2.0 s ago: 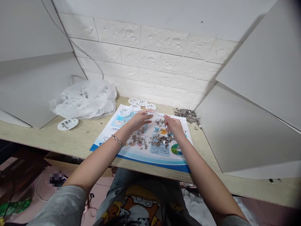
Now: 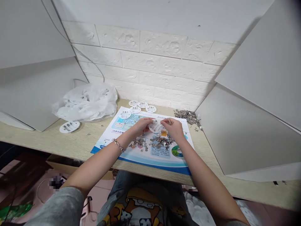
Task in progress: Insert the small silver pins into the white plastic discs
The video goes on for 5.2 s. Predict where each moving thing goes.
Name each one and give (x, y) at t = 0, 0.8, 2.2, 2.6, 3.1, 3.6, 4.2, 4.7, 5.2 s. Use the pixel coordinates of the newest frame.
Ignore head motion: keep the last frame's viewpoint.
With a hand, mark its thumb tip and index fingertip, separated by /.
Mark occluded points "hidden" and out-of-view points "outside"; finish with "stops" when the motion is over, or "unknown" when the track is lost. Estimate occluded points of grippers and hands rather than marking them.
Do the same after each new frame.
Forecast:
right hand: (162, 122)/(162, 123) (162, 123)/(160, 123) (163, 126)/(158, 122) (162, 122)/(159, 119) (161, 123)/(160, 125) (160, 123)/(159, 125) (160, 128)/(161, 130) (160, 125)/(160, 126) (157, 127)/(159, 129)

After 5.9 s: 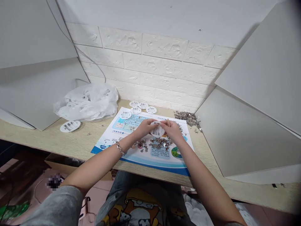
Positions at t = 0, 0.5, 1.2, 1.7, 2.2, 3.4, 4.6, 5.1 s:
white plastic disc: (157, 130) (161, 133) (160, 135) (162, 133) (163, 134) (163, 133) (159, 126) (159, 126)
left hand: (159, 125)/(160, 126) (164, 134)/(165, 131) (163, 136)/(166, 131) (166, 134)/(167, 132) (165, 134)/(167, 132) (165, 134)/(167, 130) (160, 126)/(163, 124) (159, 130)/(165, 124)
right hand: (161, 122)/(160, 124) (164, 118)/(163, 128) (161, 120)/(163, 130) (168, 117)/(166, 128) (167, 118)/(166, 129) (167, 119)/(166, 129) (166, 119)/(165, 120) (165, 124)/(163, 120)

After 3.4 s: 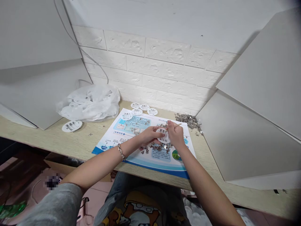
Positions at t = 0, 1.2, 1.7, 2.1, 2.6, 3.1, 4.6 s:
white plastic disc: (164, 135) (160, 127) (160, 127) (160, 125) (161, 127) (156, 125) (154, 122)
left hand: (166, 136)/(169, 132) (161, 127)/(164, 126) (160, 132)/(166, 126) (161, 129)/(165, 122) (158, 132)/(167, 125) (158, 124)/(159, 123) (157, 123)/(155, 117)
right hand: (168, 121)/(167, 131) (167, 121)/(166, 122) (166, 126)/(165, 122) (160, 129)/(161, 131) (161, 125)/(165, 130) (165, 124)/(161, 135) (161, 124)/(161, 134)

